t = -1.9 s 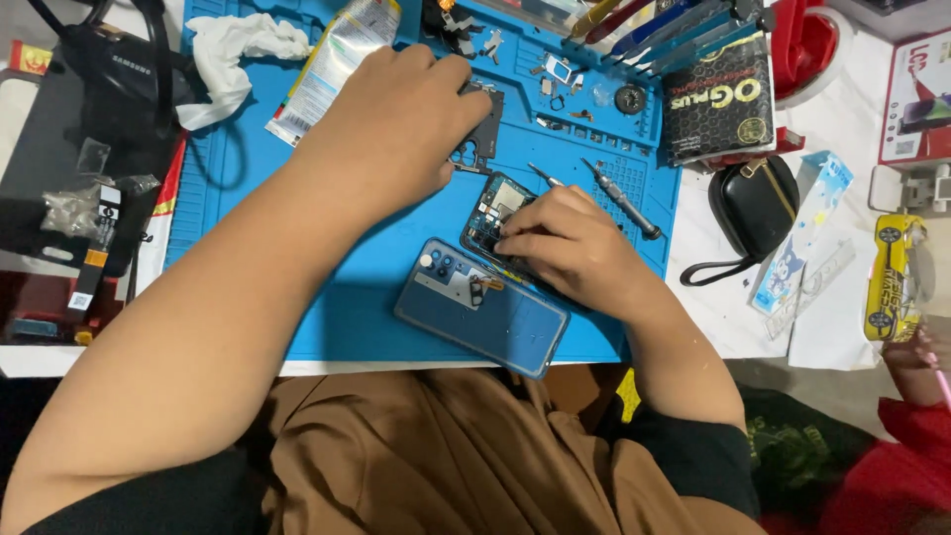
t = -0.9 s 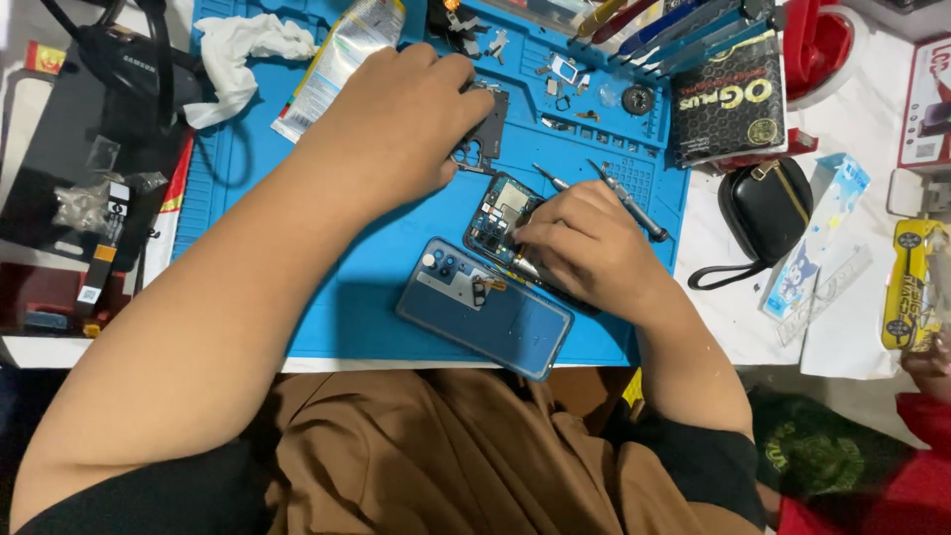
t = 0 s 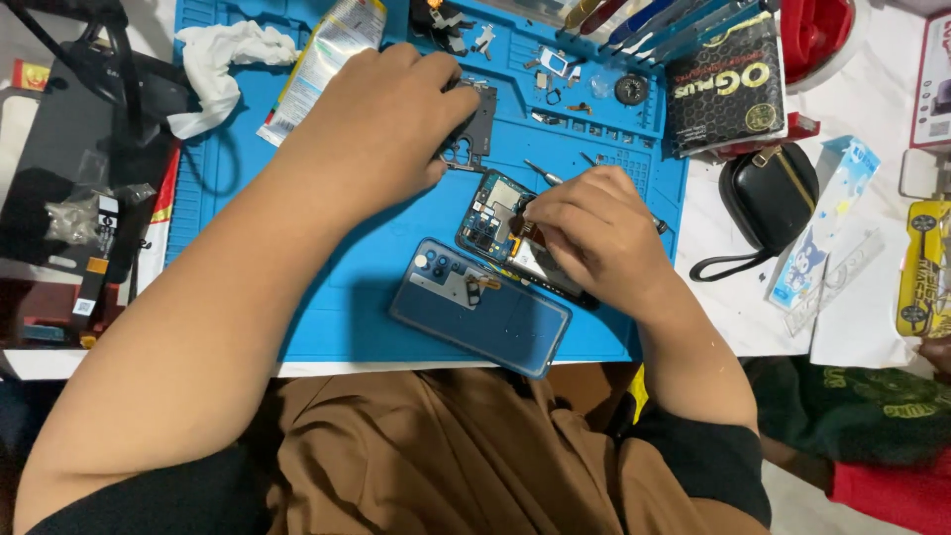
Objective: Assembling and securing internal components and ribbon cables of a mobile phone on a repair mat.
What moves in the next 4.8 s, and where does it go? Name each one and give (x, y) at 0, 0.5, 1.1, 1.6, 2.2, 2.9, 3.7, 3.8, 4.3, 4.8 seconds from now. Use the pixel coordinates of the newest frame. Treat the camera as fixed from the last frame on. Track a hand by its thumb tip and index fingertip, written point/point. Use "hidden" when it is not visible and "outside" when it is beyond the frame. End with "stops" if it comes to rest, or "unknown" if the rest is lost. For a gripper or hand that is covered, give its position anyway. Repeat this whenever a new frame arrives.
phone motherboard: (492, 214) (492, 214) (492, 214) (492, 214) (492, 214) (492, 214) (486, 227) (488, 228) (498, 237) (536, 232)
small black camera module: (517, 224) (530, 211) (517, 264) (506, 305) stops
left hand: (434, 163)/(457, 112) (434, 164)/(456, 111) (480, 225)/(510, 170) (460, 254)/(516, 187) (448, 245)/(507, 187) (445, 217)/(450, 194) (444, 230)/(446, 205) (446, 235)/(447, 210) (461, 248)/(471, 226) (461, 234)/(471, 216)
right hand: (540, 218)/(531, 217) (551, 214)/(547, 214) (547, 279)/(545, 272) (519, 307)/(516, 295) (503, 256)/(503, 241) (513, 187)/(476, 188) (502, 178)/(495, 210) (503, 180)/(504, 215) (517, 166)/(510, 199) (545, 173)/(537, 208)

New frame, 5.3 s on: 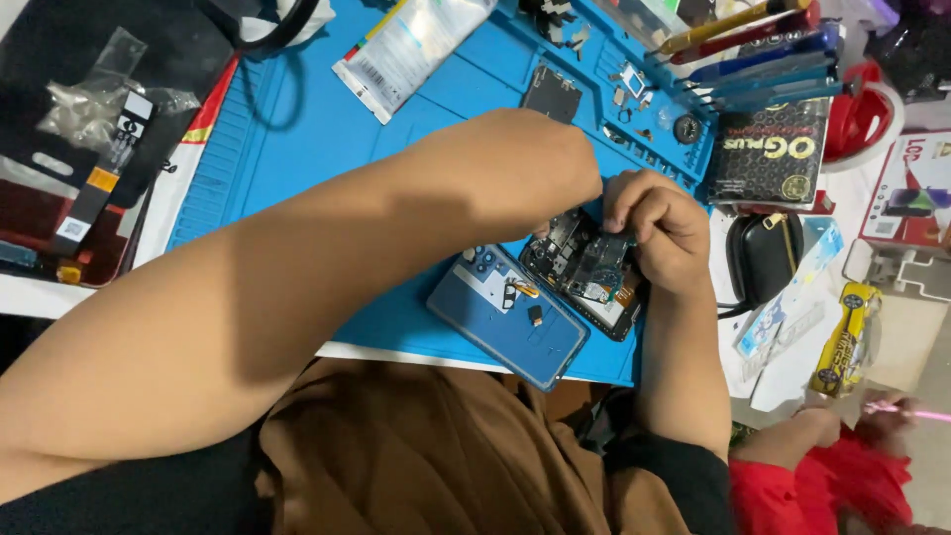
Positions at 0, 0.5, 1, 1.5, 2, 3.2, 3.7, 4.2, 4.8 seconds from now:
phone motherboard: (602, 265) (607, 267) (607, 267) (607, 267) (608, 268) (615, 268) (593, 259) (565, 248) (559, 243)
left hand: (535, 218)/(519, 212) (546, 220)/(537, 243) (540, 197)/(543, 237) (541, 198)/(544, 238) (539, 218)/(534, 253) (572, 259)/(558, 287) (581, 259)/(579, 262) (579, 257)/(592, 241) (583, 277)/(596, 245)
right hand: (626, 217)/(636, 246) (628, 216)/(643, 249) (626, 217)/(643, 250) (626, 218)/(642, 253) (630, 217)/(644, 253) (632, 218)/(650, 255) (638, 226)/(638, 228) (614, 262)/(640, 192) (603, 279)/(640, 196)

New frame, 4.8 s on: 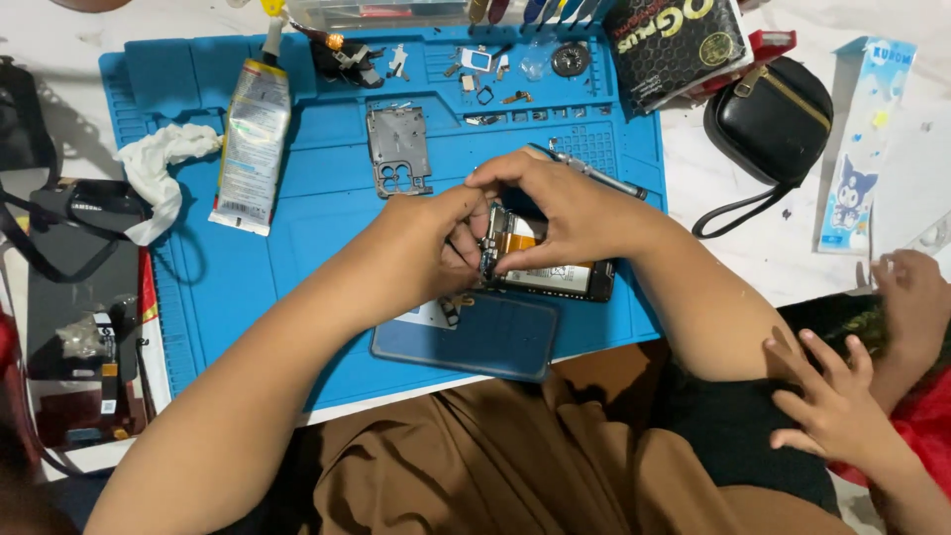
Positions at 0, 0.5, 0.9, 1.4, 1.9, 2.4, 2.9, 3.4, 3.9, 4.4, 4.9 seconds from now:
blue phone back cover: (465, 334) (465, 334) (465, 334) (465, 334) (465, 334) (465, 334) (465, 334) (465, 334) (465, 334) (474, 341) (429, 323)
phone motherboard: (492, 241) (491, 244) (494, 242) (492, 245) (501, 248) (498, 262) (494, 268) (483, 272) (473, 268) stops
left hand: (480, 279)/(484, 242) (478, 277)/(481, 241) (473, 273)/(480, 244) (474, 278)/(482, 255) (481, 273)/(487, 255) (483, 266)/(484, 258) (482, 273)/(481, 259) (464, 277)/(461, 266) (405, 273)/(434, 285) (395, 273)/(420, 288) (348, 238)/(366, 262)
right hand: (499, 271)/(480, 186) (498, 271)/(471, 183) (586, 348)/(566, 336) (500, 276)/(471, 190) (505, 262)/(485, 194) (489, 271)/(497, 241) (483, 276)/(493, 250) (484, 281)/(487, 260) (484, 285)/(488, 261) (485, 277)/(490, 257) (486, 273)/(486, 257)

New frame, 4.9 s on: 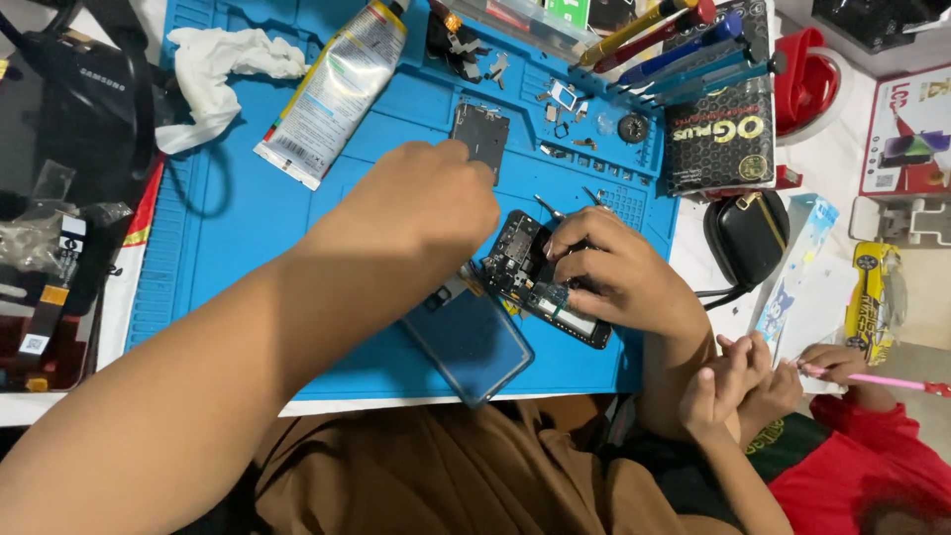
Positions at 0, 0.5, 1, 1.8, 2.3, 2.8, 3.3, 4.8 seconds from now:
blue phone back cover: (461, 330) (438, 308) (420, 294) stops
left hand: (414, 220)/(431, 252) (394, 207)/(433, 227) (493, 276)/(488, 255) (489, 248)/(510, 251) (511, 260)/(538, 245) (503, 281)/(510, 274) (521, 297)/(521, 279) (523, 292)/(538, 289)
right hand: (565, 299)/(556, 282) (560, 285)/(558, 279) (550, 286)/(553, 278) (551, 281)/(554, 275) (553, 277)/(551, 269) (544, 288)/(548, 271) (543, 304)/(553, 273) (535, 298)/(549, 273)

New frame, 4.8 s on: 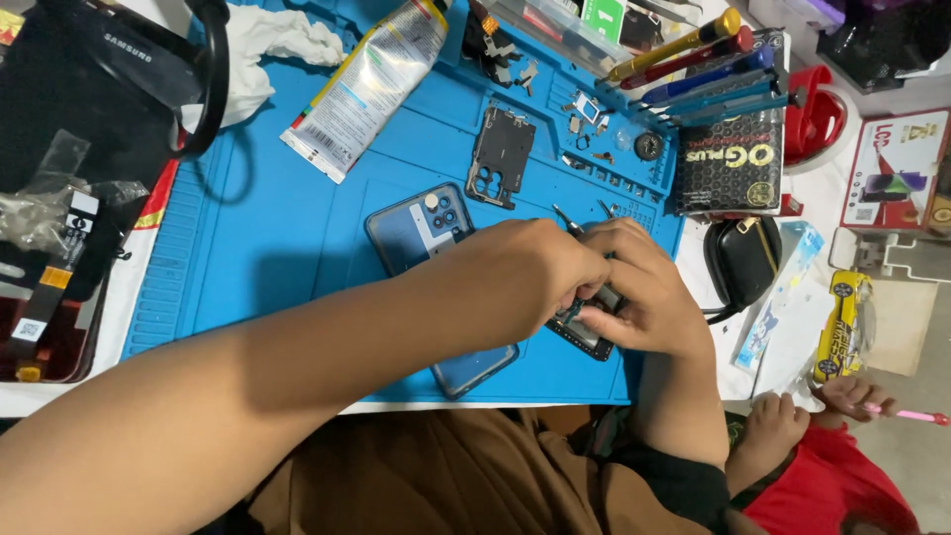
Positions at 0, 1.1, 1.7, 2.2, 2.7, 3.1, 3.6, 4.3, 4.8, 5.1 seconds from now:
phone motherboard: (574, 305) (576, 300) (579, 297) (587, 289) (589, 282) (592, 286) (583, 289) (583, 288) (590, 290) (599, 287)
left hand: (555, 305)/(569, 302) (557, 297)/(564, 288) (567, 295)/(572, 288) (585, 300)/(586, 282) (572, 301)/(578, 267) (572, 292)/(576, 264) (562, 285)/(570, 262) (561, 290)/(566, 262) (564, 298)/(571, 266) (581, 315)/(590, 287)
right hand: (566, 311)/(579, 287) (567, 302)/(579, 286) (576, 295)/(585, 279) (576, 291)/(580, 269) (595, 291)/(595, 258) (600, 295)/(600, 263) (594, 294)/(597, 268) (597, 292)/(596, 267) (602, 297)/(608, 271) (606, 304)/(606, 283)

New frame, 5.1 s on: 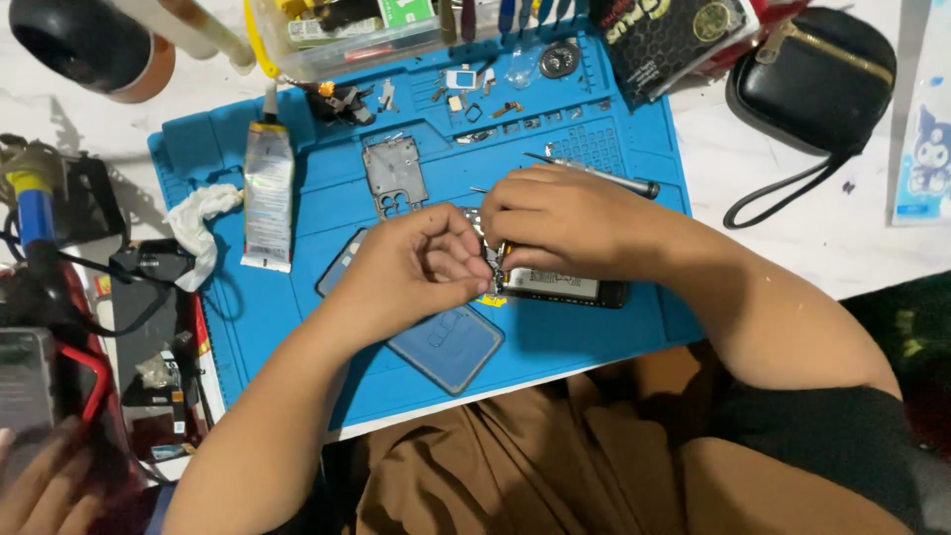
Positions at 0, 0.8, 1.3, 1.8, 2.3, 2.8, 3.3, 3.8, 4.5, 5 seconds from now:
phone motherboard: (489, 254) (480, 275) (474, 282) (485, 277) (496, 278) (472, 272) (443, 246) (448, 258) (457, 257) (457, 266)
left hand: (485, 287)/(483, 257) (472, 282)/(475, 258) (458, 283)/(467, 266) (473, 273)/(473, 258) (483, 271)/(477, 255) (455, 266)/(454, 258) (436, 245)/(438, 239) (436, 243)/(442, 240) (448, 264)/(453, 259) (439, 247)/(459, 236)
right hand: (496, 269)/(498, 246) (484, 289)/(476, 264) (474, 288)/(475, 265) (480, 285)/(482, 257) (490, 278)/(488, 254) (480, 269)/(478, 256) (479, 238)/(476, 232) (507, 281)/(511, 276) (470, 240)/(474, 235) (456, 243)/(453, 224)

